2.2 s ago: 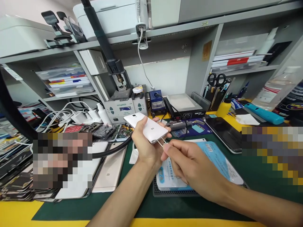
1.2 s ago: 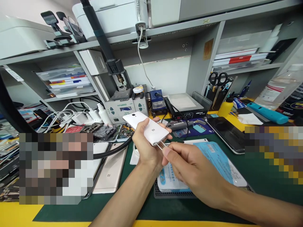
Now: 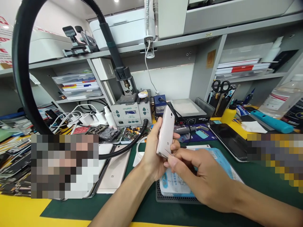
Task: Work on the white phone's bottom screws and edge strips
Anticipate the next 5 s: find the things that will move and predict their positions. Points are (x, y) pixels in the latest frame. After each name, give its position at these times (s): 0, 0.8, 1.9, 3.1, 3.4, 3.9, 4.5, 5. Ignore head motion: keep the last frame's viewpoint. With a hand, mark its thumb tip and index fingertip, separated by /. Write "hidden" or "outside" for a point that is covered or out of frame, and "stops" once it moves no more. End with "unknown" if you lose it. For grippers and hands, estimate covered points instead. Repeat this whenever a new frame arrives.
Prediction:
left hand: (161, 118)/(179, 137) (163, 119)/(181, 138) (162, 118)/(181, 139) (162, 119)/(181, 139) (162, 119)/(182, 139) (164, 119)/(182, 139) (165, 119)/(182, 139) (167, 121)/(177, 140)
right hand: (171, 159)/(179, 178) (169, 160)/(184, 178) (169, 163)/(185, 177) (170, 162)/(183, 178) (170, 162)/(183, 178) (171, 163)/(186, 179) (170, 164)/(186, 179) (171, 165)/(191, 181)

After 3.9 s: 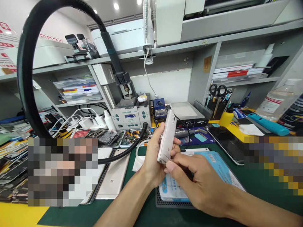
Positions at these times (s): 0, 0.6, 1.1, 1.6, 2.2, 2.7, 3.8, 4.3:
left hand: (163, 123)/(180, 143) (163, 123)/(180, 143) (166, 125)/(176, 144) (168, 127)/(176, 145) (166, 126)/(176, 146) (165, 127)/(176, 146) (167, 127)/(176, 146) (169, 126)/(176, 146)

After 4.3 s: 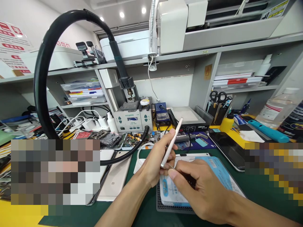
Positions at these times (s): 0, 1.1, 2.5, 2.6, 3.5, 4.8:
white smartphone: (172, 143) (176, 143) (174, 150) (174, 150) (188, 160) (187, 162)
metal tweezers with perforated handle: (169, 168) (202, 136) (224, 115) (232, 121) (242, 176) (239, 173)
left hand: (171, 130)/(178, 150) (166, 131)/(181, 161) (174, 136)/(173, 141) (175, 136)/(173, 141) (190, 146)/(189, 150) (190, 147)/(187, 151)
right hand: (170, 174)/(188, 189) (189, 132)/(187, 140) (212, 125)/(199, 119) (209, 119)/(195, 122) (209, 153)/(213, 141) (197, 146)/(190, 139)

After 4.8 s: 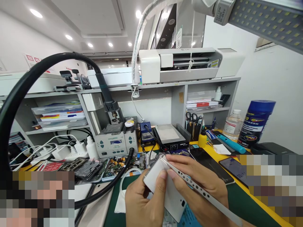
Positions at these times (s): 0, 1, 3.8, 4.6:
white smartphone: (167, 188) (158, 182) hidden (167, 189)
metal tweezers with perforated handle: (204, 194) (202, 189) (195, 188) (197, 189)
left hand: (167, 171)/(167, 175) (163, 175)/(164, 166) unknown

